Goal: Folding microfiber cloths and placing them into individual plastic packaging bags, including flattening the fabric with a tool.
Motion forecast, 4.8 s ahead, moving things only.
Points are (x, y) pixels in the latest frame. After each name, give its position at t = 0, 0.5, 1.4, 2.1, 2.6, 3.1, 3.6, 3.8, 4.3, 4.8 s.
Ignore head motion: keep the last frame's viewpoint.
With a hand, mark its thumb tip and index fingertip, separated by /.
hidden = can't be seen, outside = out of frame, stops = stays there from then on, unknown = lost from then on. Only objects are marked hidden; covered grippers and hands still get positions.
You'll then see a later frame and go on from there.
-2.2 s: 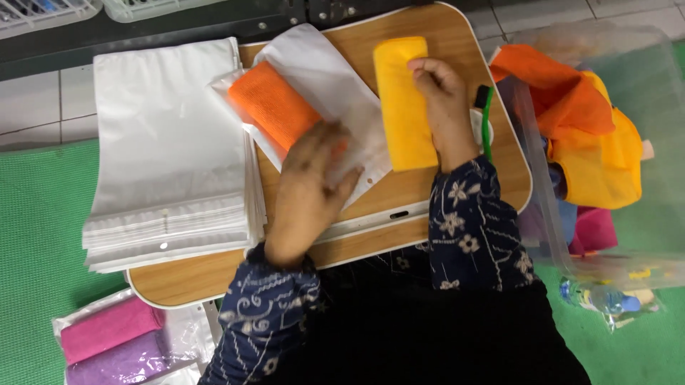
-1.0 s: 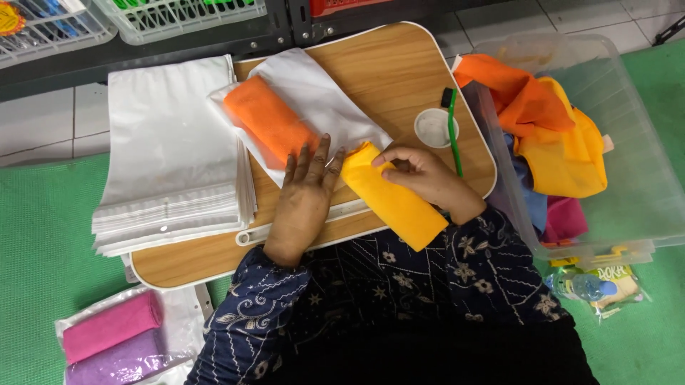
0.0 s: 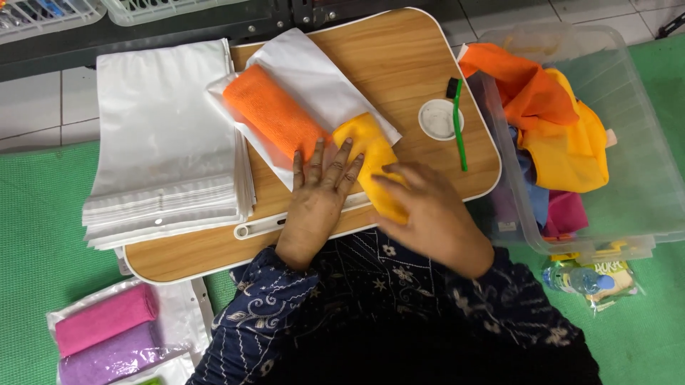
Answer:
folded yellow cloth: (377, 169) (364, 151) (354, 133) (339, 118) (320, 103) (314, 92) (323, 74) (323, 74) (320, 63) (319, 65)
folded orange cloth: (277, 115) (277, 115) (277, 115) (277, 115) (277, 115) (277, 115) (284, 87) stops
clear and white plastic bag: (306, 110) (304, 111) (300, 105) (299, 102) (304, 113) (306, 115) (310, 98) (311, 95) stops
left hand: (336, 185)/(364, 154) (341, 187)/(365, 157) (352, 160)/(352, 127) (367, 164)/(360, 120) (360, 159)/(366, 126) (355, 167)/(367, 136) (320, 110)/(299, 75) (319, 103)/(301, 69) (319, 115)/(305, 87) (320, 118)/(305, 88)
right hand: (376, 218)/(372, 179) (379, 191)/(360, 168) (385, 184)/(376, 162) (374, 194)/(366, 172) (363, 177)/(354, 155) (352, 168)/(348, 137) (352, 144)/(380, 168) (334, 101)/(337, 124) (320, 109)/(307, 82) (320, 109)/(308, 81)

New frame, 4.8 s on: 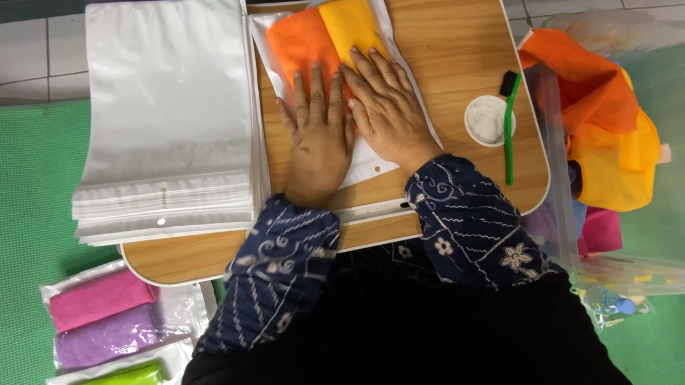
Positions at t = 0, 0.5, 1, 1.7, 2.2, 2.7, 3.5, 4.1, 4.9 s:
folded yellow cloth: (359, 47) (367, 54) (372, 69) (376, 68) (382, 61) (382, 61) (380, 63) (380, 64) (374, 67)
folded orange cloth: (309, 64) (320, 75) (325, 77) (328, 76) (335, 77) (335, 77) (333, 77) (333, 77) (327, 76)
clear and white plastic bag: (340, 77) (345, 73) (347, 76) (350, 78) (357, 75) (357, 75) (354, 76) (354, 77) (349, 77)
left hand: (351, 112)/(337, 73) (349, 169)/(361, 160) (337, 150)/(343, 145) (337, 141)/(339, 142) (336, 142)/(327, 146) (334, 142)/(331, 153) (341, 141)/(343, 148) (352, 147)/(345, 139) (352, 141)/(346, 146)
right hand: (353, 100)/(341, 65) (355, 98)/(345, 63) (364, 167)/(369, 137) (365, 142)/(368, 145) (382, 127)/(378, 137) (379, 140)/(373, 131) (369, 145)/(368, 136) (383, 138)/(385, 142) (381, 137)/(387, 146)

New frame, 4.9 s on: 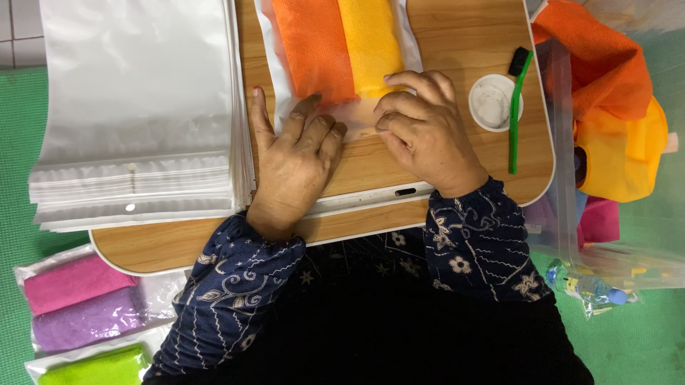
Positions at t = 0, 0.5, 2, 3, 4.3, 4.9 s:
folded yellow cloth: (371, 38) (367, 39) (379, 27) (359, 47) outside outside
folded orange cloth: (316, 47) (312, 46) (320, 39) (300, 72) outside outside
clear and white plastic bag: (341, 49) (339, 48) (350, 42) (337, 71) outside outside
left hand: (343, 124)/(337, 130) (340, 123)/(334, 131) (308, 122)/(314, 125) (311, 87)/(288, 30) outside (206, 337)/(185, 321)
right hand: (376, 121)/(383, 131) (383, 124)/(392, 128) (433, 111)/(424, 110) (439, 98)/(444, 95) (131, 381)/outside (191, 322)/(177, 322)

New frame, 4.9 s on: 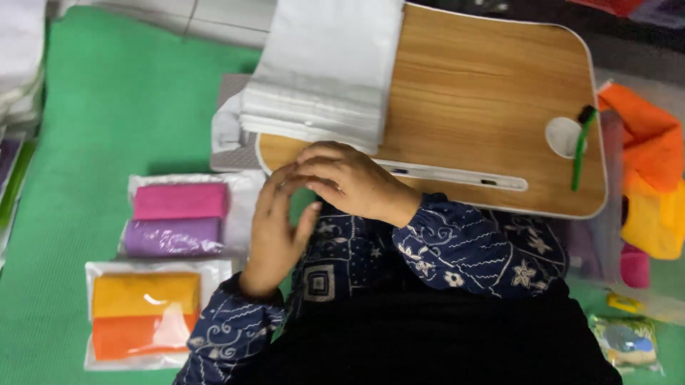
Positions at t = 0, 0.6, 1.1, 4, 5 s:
yellow microfiber cloth with tag: (655, 214) (655, 214) outside (487, 9) (461, 53)
green brush with black bristles: (581, 148) (581, 148) (581, 148) hidden (570, 96)
left hand: (315, 198)/(305, 177) (527, 164)/(530, 137) (597, 186)/(616, 170) outside (414, 149)/(412, 114)
right hand: (309, 181)/(299, 177) (511, 144)/(504, 128) (616, 180)/(623, 177) outside/(615, 2) (558, 116)/(565, 108)

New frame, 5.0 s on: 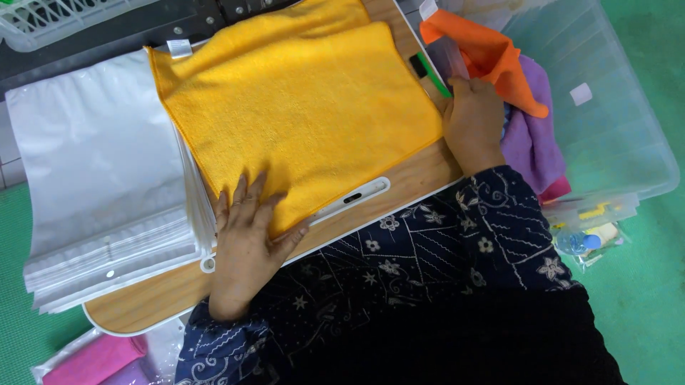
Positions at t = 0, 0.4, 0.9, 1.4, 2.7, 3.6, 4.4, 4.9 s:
yellow microfiber cloth with tag: (298, 112) (296, 114) (307, 116) (304, 121) (313, 122) (313, 125) stops
green brush with black bristles: (439, 84) (439, 111) (453, 116) (411, 134) (357, 204) (335, 211) (360, 171) (313, 204)
left hand: (308, 227)/(286, 195) (293, 220)/(286, 219) (308, 236)/(298, 236) (278, 237)/(263, 210) (278, 214)/(260, 179) (277, 213)/(254, 182) (273, 215)/(250, 182) (271, 219)/(247, 183)
right hand: (447, 96)/(450, 84) (433, 123)/(441, 111) (456, 132)/(457, 117) (433, 161)/(422, 136) (393, 237)/(373, 213) (365, 233)/(355, 217) (401, 209)/(383, 184) (347, 221)/(327, 209)

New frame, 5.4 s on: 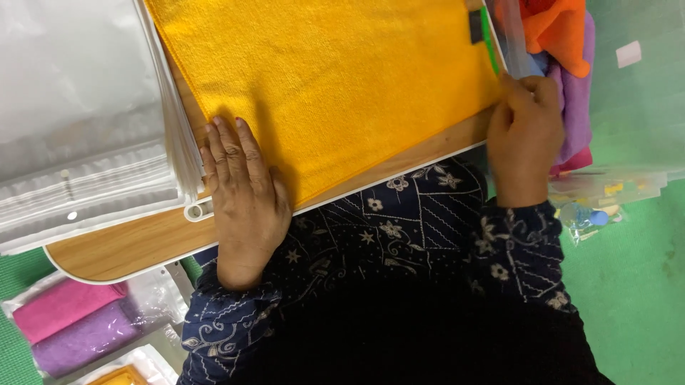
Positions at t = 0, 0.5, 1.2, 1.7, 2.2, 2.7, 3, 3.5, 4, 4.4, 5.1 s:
green brush with black bristles: (492, 53) (382, 83) (348, 84) (402, 52) (393, 90) (432, 49) (380, 51) outside (354, 17) (298, 18) outside
left hand: (265, 173)/(240, 124) (266, 170)/(240, 124) (265, 173)/(240, 126) (285, 149)/(255, 100) (302, 166)/(252, 111) (289, 119)/(228, 71) (292, 120)/(228, 71) (292, 122)/(229, 70) (257, 77)/(211, 33) (254, 76)/(209, 30) (252, 75)/(202, 31)
right hand: (511, 102)/(502, 73) (413, 121)/(398, 97) (393, 124)/(361, 97) (431, 98)/(416, 62) (426, 122)/(411, 94) (457, 91)/(443, 64) (413, 95)/(400, 74) (480, 39)/(477, 11) (393, 54)/(372, 36) (341, 55)/(319, 37) (306, 3)/outside

